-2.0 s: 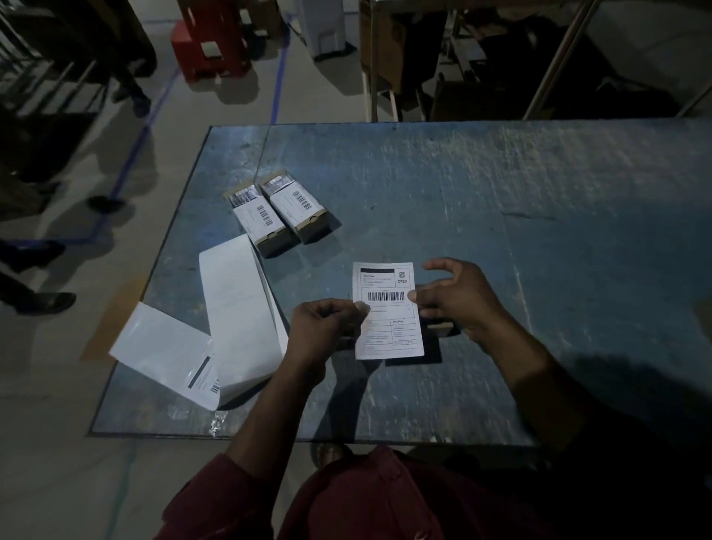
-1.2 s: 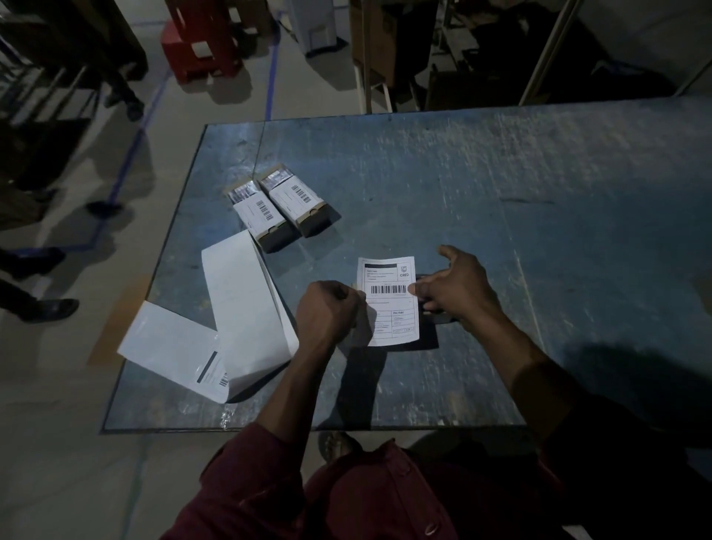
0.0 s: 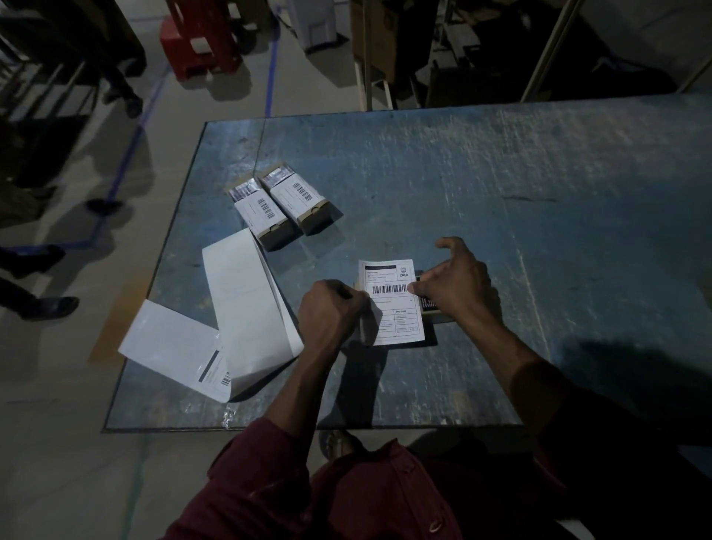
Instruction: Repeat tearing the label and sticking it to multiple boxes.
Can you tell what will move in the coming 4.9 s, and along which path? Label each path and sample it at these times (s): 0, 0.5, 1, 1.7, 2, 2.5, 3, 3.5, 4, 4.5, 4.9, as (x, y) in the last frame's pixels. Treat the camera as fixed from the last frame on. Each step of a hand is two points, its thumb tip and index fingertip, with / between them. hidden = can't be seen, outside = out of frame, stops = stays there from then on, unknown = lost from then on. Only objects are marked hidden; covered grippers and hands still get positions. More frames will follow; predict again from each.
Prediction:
white shipping label with barcode: (392, 302) (392, 302) (390, 305) (389, 293) (396, 290) (389, 268) (380, 268) (376, 269) (380, 272) (383, 280) (380, 287)
small brown cardboard box: (421, 301) (421, 301) (421, 301) (408, 278) (416, 269) (414, 245) (406, 243) (396, 250) (395, 253) (394, 263) (398, 267)
left hand: (360, 294)/(355, 304) (377, 292)/(376, 275) (364, 307)/(366, 282) (372, 293)/(352, 258) (380, 282)/(357, 247) (387, 256)/(365, 226) (369, 256)/(356, 226) (371, 246)/(349, 224) (358, 240)/(347, 224) (359, 250)/(358, 243) (337, 238)/(353, 245)
right hand: (409, 290)/(437, 247) (403, 288)/(404, 265) (415, 288)/(426, 258) (426, 292)/(433, 269) (416, 300)/(418, 243) (420, 277)/(414, 228) (400, 249)/(407, 218) (388, 257)/(399, 227) (403, 242)/(404, 224) (412, 244)/(405, 232) (415, 237)/(401, 229)

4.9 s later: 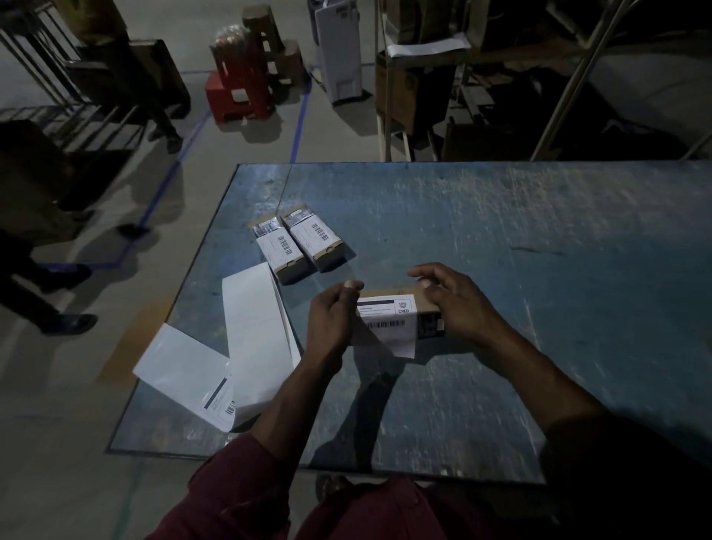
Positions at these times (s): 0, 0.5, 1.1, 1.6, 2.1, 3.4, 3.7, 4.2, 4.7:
white shipping label with barcode: (386, 327) (400, 310) (405, 313) (400, 325) (402, 344) (409, 336) (404, 342) (399, 341) (366, 316)
small brown cardboard box: (399, 313) (419, 319) (418, 337) (416, 347) (415, 354) (415, 346) (414, 348) (416, 348) (381, 316)
left hand: (348, 278)/(364, 286) (357, 341)/(365, 285) (384, 348)/(377, 305) (392, 366)/(373, 325) (387, 364)/(387, 332) (381, 362)/(392, 329) (378, 367)/(393, 349) (398, 353)/(385, 320) (359, 344)/(346, 279)
right hand: (422, 282)/(409, 273) (430, 284)/(427, 310) (439, 290)/(448, 324) (434, 367)/(425, 309) (424, 371)/(412, 326) (427, 363)/(418, 336) (430, 369)/(422, 351) (427, 358)/(430, 324) (413, 337)/(387, 288)

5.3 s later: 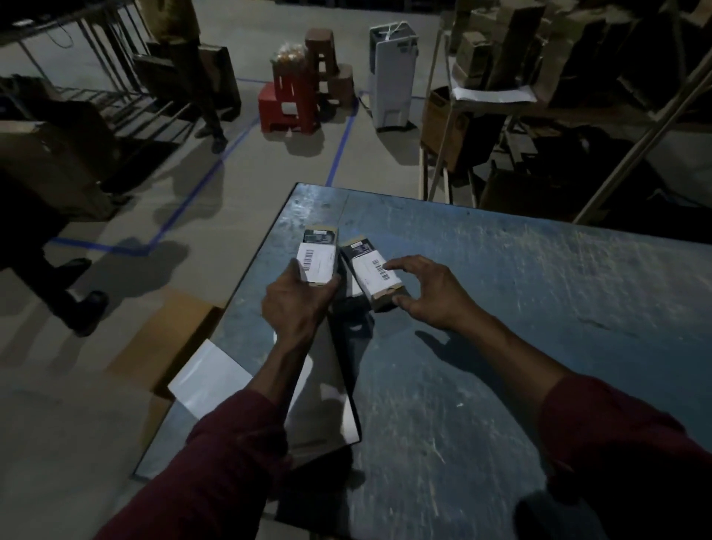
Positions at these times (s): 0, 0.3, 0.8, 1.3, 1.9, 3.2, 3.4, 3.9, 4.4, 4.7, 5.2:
white shipping label with barcode: (316, 263) (331, 263) stops
small brown cardboard box: (317, 257) (331, 258) stops
small brown cardboard box: hidden hidden hidden outside outside (552, 434) (524, 431) (501, 431) hidden hidden hidden
long folded strip of white labels: (319, 395) (319, 395) (319, 395) (319, 395) (319, 395) (319, 395) (319, 395) (319, 395) (319, 395) (301, 377) (302, 404)
blank white piece of backing paper: (208, 379) (208, 379) (208, 379) (208, 379) (208, 379) (208, 379) (208, 379) (208, 379) (208, 379) (220, 387) (196, 411)
left hand: (340, 274)/(309, 279) (367, 279)/(318, 271) (342, 283)/(322, 267) (563, 407)/(547, 398) (629, 442)/(597, 399) (478, 448)/(481, 389) (467, 444)/(466, 396) (442, 400)/(432, 358) (237, 422)/(194, 421) (250, 436)/(240, 407) (260, 434)/(262, 444)
right hand: (396, 300)/(388, 267) (385, 306)/(378, 284) (395, 325)/(389, 312) outside/(707, 455) outside (554, 393)/(555, 398) (527, 392)/(528, 398) (498, 379)/(500, 372) (290, 414)/(259, 408) (313, 423)/(272, 427) (315, 386)/(278, 367)

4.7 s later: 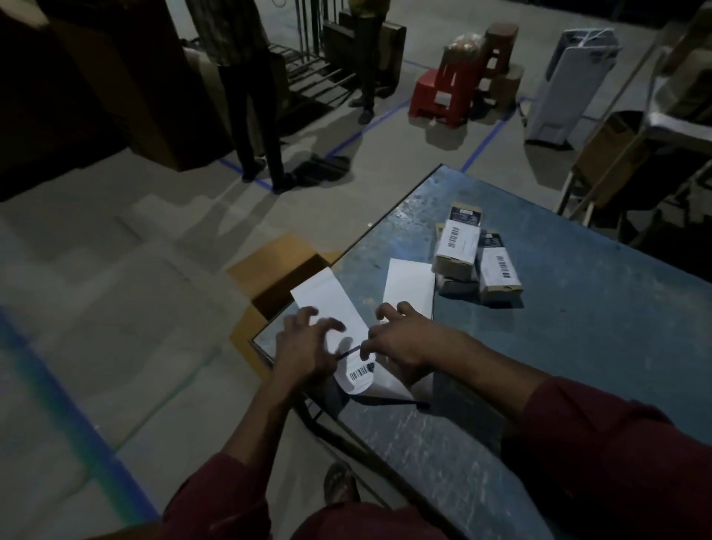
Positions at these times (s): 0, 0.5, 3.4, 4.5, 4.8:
white shipping label with barcode: (359, 373) hidden (354, 266) (347, 249) (351, 240)
long folded strip of white labels: (405, 323) (405, 339) (402, 335) (399, 327) (398, 327)
blank white piece of backing paper: (327, 307) (315, 313) (293, 277) hidden hidden
left hand: (345, 352)/(341, 328) (363, 349)/(361, 357) (216, 245)/(217, 250) (377, 274)/(370, 258) (374, 264)/(377, 263)
right hand: (399, 366)/(363, 353) (416, 335)/(392, 305) (386, 272)/(381, 265) (378, 273)/(381, 234) (378, 275)/(384, 223)

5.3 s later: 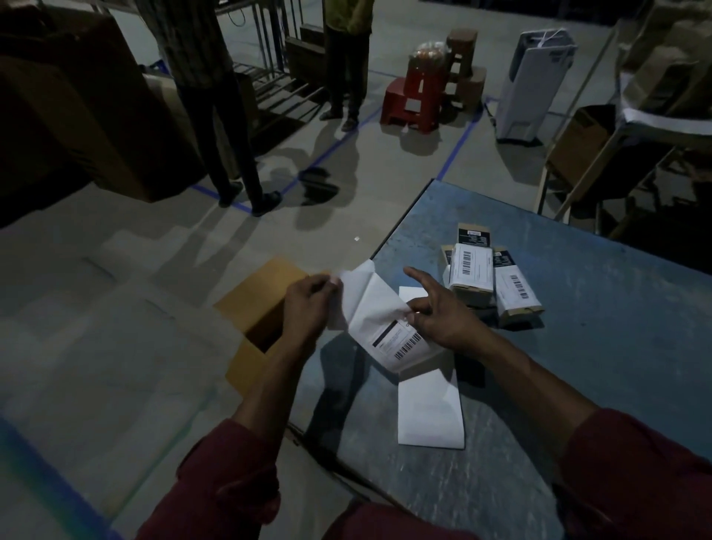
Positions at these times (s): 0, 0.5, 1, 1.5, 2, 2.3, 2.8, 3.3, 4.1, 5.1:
white shipping label with barcode: (350, 292) (257, 227) (419, 284) (542, 360) (675, 488) (662, 489) (633, 481) (630, 485) (625, 480) (620, 475)
left hand: (335, 279)/(345, 285) (228, 219)/(234, 233) (405, 306)/(409, 296) (497, 393)/(517, 384) (643, 447)/(642, 451) (625, 457)/(631, 466) (598, 451)/(600, 458) (599, 457)/(601, 469) (587, 445)/(587, 470) (584, 441)/(579, 458)
right hand: (404, 316)/(404, 267) (406, 320)/(400, 282) (442, 251)/(421, 274) (568, 350)/(572, 336) (692, 457)/(682, 427) (694, 477)/(701, 428) (678, 492)/(683, 472) (665, 496)/(684, 487) (659, 495)/(687, 481) (654, 493)/(687, 468)

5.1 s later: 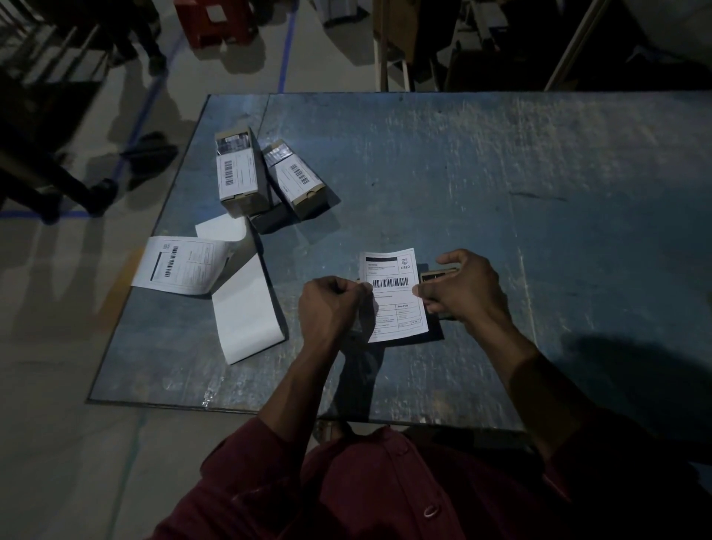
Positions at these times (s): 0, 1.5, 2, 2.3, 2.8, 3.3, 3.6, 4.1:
small brown cardboard box: (426, 292) (426, 292) (425, 293) (415, 278) (396, 260) (393, 271) (396, 275) (397, 276)
white shipping label with barcode: (394, 295) (394, 298) (402, 300) (392, 289) (371, 276) (375, 284) (380, 288) (382, 293)
left hand: (364, 283)/(363, 298) (361, 300)/(349, 265) (395, 278)/(375, 274) (377, 267)/(374, 260) (362, 237)/(367, 251) (349, 242)/(361, 238) (339, 223)/(370, 239) (340, 226)/(371, 250)
right hand: (415, 295)/(438, 264) (413, 296)/(430, 252) (415, 259)/(427, 260) (426, 310)/(424, 252) (409, 290)/(411, 242) (386, 237)/(403, 253) (386, 240)/(403, 256) (386, 252)/(401, 239)

